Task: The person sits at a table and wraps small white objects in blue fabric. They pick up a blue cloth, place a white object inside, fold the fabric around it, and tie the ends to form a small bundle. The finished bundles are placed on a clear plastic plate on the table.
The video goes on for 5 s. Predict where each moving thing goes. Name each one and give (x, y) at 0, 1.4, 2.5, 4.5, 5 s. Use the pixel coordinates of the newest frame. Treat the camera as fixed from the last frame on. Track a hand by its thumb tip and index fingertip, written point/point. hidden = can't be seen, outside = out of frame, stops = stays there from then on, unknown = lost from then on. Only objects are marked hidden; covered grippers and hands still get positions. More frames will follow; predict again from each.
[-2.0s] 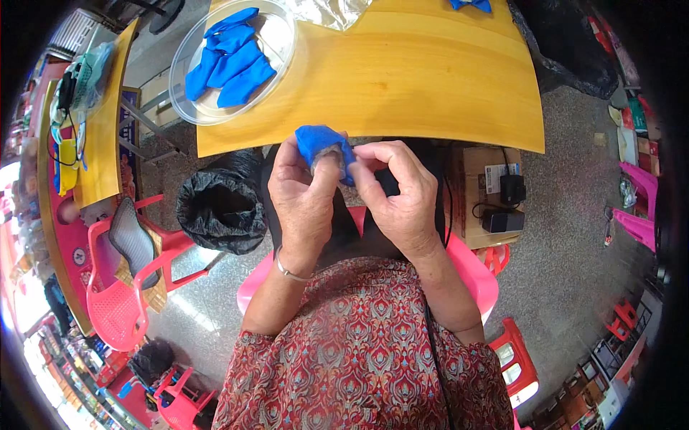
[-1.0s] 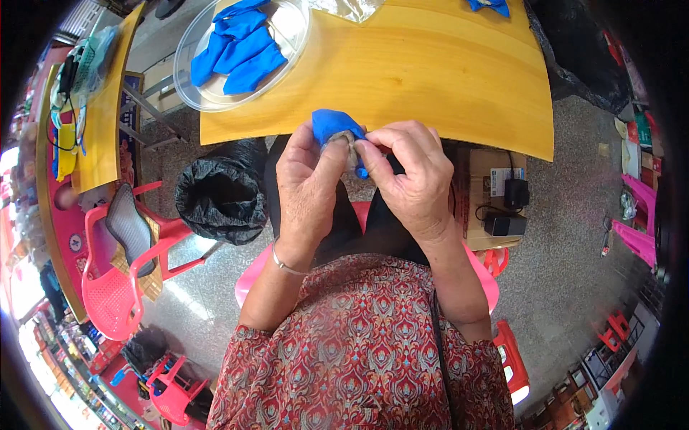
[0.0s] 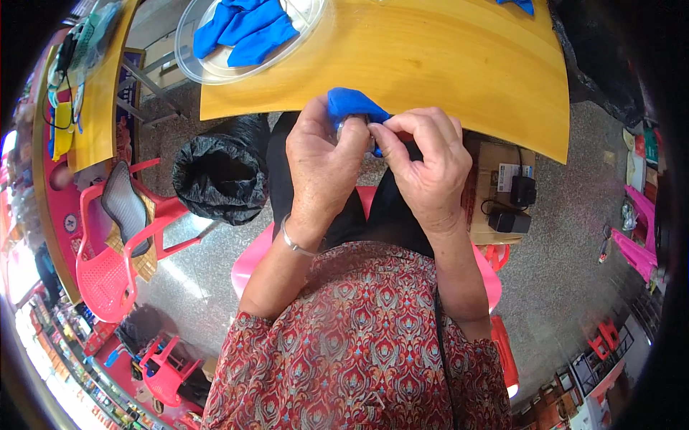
blue fabric pouch: (356, 110) (377, 119) (370, 127) (371, 138) (381, 139)
left hand: (360, 115)/(359, 103) (382, 120)/(376, 103) (382, 134)/(372, 111) (342, 105)/(387, 88) (376, 128)/(383, 88)
right hand: (376, 132)/(393, 131) (396, 143)/(404, 143) (399, 143)/(408, 145) (363, 192)/(381, 155) (401, 148)/(393, 138)

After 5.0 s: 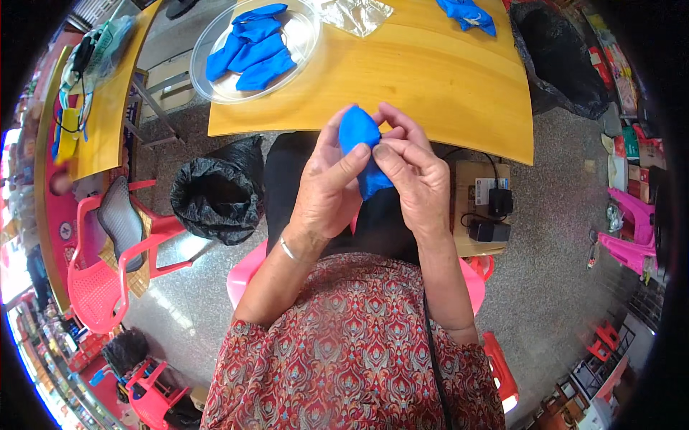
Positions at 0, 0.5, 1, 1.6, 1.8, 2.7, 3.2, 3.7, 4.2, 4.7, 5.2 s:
blue fabric pouch: (363, 146) (344, 137) (338, 133) (349, 140) (356, 146) (385, 167) (391, 173) (382, 158) (370, 150) (364, 146) (356, 150)
left hand: (358, 134)/(364, 108) (349, 151)/(345, 133) (348, 142)/(340, 126) (359, 157)/(345, 126) (372, 172)/(351, 123) (370, 161)/(387, 152) (381, 180)/(388, 158) (372, 176)/(353, 142) (357, 163)/(353, 130) (342, 156)/(342, 145) (342, 161)/(337, 140)
right hand: (378, 153)/(373, 146) (355, 180)/(355, 148) (340, 157)/(343, 127) (362, 163)/(352, 136) (376, 180)/(359, 141) (392, 163)/(399, 157) (427, 147)/(424, 133) (392, 131)/(391, 121) (382, 134)/(382, 127) (376, 139)/(374, 124) (367, 162)/(367, 134)

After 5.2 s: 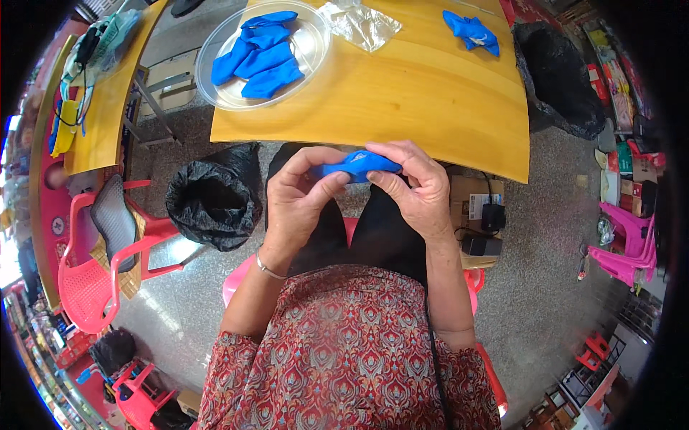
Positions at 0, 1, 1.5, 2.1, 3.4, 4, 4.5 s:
blue fabric pouch: (358, 167) (342, 169) (340, 158) (408, 127) (354, 155) (365, 151) (367, 143)
left hand: (345, 176)/(340, 155) (320, 157)/(318, 147) (320, 156)/(335, 138) (315, 164)/(330, 160) (323, 152)/(334, 129) (335, 152)/(333, 127) (330, 134)/(331, 121)
right hand: (369, 179)/(371, 152) (360, 171)/(367, 153) (363, 166)/(364, 152) (419, 128)/(423, 122) (370, 179)/(378, 157) (385, 162)/(398, 139) (387, 154)/(386, 142)

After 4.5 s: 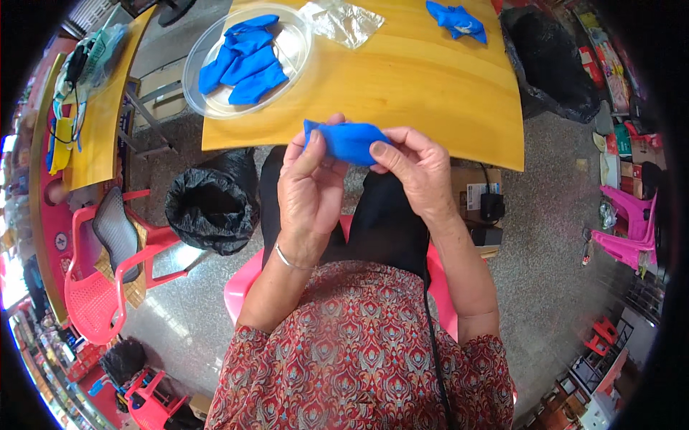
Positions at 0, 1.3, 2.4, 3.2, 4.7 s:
blue fabric pouch: (348, 142) (450, 39) (451, 26) stops
blue fabric pouch: (252, 24) (252, 24) (246, 27) (297, 96) (349, 120)
left hand: (314, 135)/(315, 122) (335, 140)/(339, 139) (277, 130)/(282, 123) (298, 107)/(291, 88) (347, 145)/(345, 134)
right hand: (372, 150)/(372, 139) (462, 31)/(473, 19) (263, 25)/(260, 19) (316, 117)/(315, 107) (362, 135)/(349, 99)

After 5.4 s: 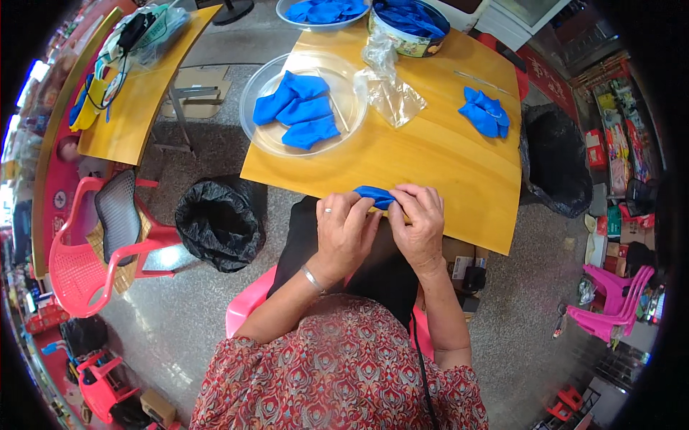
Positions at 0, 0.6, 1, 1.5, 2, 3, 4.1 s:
blue fabric pouch: (375, 198) (372, 187) (372, 181) (383, 181) (381, 173) (437, 184) (444, 189)
left hand: (375, 216)/(371, 201) (364, 203)/(361, 197) (368, 202)/(365, 192) (377, 202)/(373, 194) (370, 198)/(363, 196) (246, 226)/(245, 226) (247, 226)/(247, 229)
right hand: (397, 203)/(396, 192) (373, 200)/(375, 190) (377, 197)/(377, 191) (394, 195)/(392, 195) (398, 186)/(397, 185) (442, 187)/(443, 182) (445, 190)/(450, 186)

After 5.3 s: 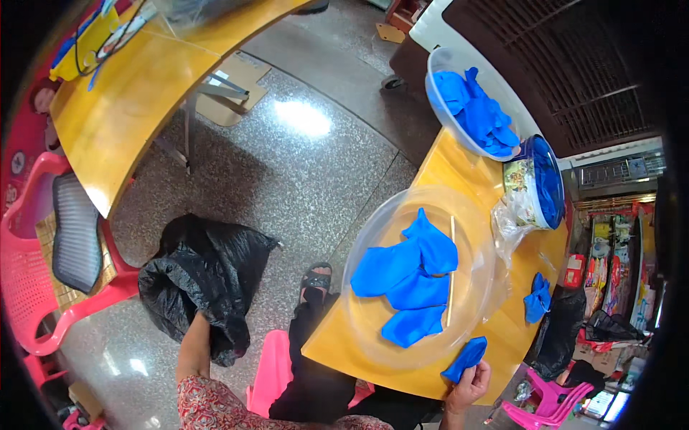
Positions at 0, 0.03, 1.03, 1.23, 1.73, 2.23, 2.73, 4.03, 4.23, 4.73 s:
blue fabric pouch: (465, 359) (464, 359) (461, 355) (460, 357) (468, 366) (469, 368) (472, 366) (520, 412) stops
bunch of white sachets: hidden hidden (180, 237) (509, 133) (525, 186) (506, 192) stops
small translucent white sachet: hidden hidden hidden hidden hidden hidden hidden (492, 394) (481, 392) (460, 411)
left hand: (207, 283)/(212, 286) (206, 285)/(212, 288) (214, 278)/(202, 247) (469, 214)/(469, 191) (510, 186)/(523, 157) (471, 150)/(487, 121) (488, 237)/(498, 216) (480, 402)/(483, 385) (468, 395)/(472, 383) (468, 401)/(468, 393)
right hand: (470, 364)/(472, 361) (470, 364)/(472, 360) (460, 351)/(462, 345) (454, 353)/(457, 347) (452, 363)/(456, 358) (452, 365)/(455, 360) (456, 360)/(459, 354) (487, 404)/(489, 391) (477, 406)/(481, 390) (488, 393)/(493, 378)

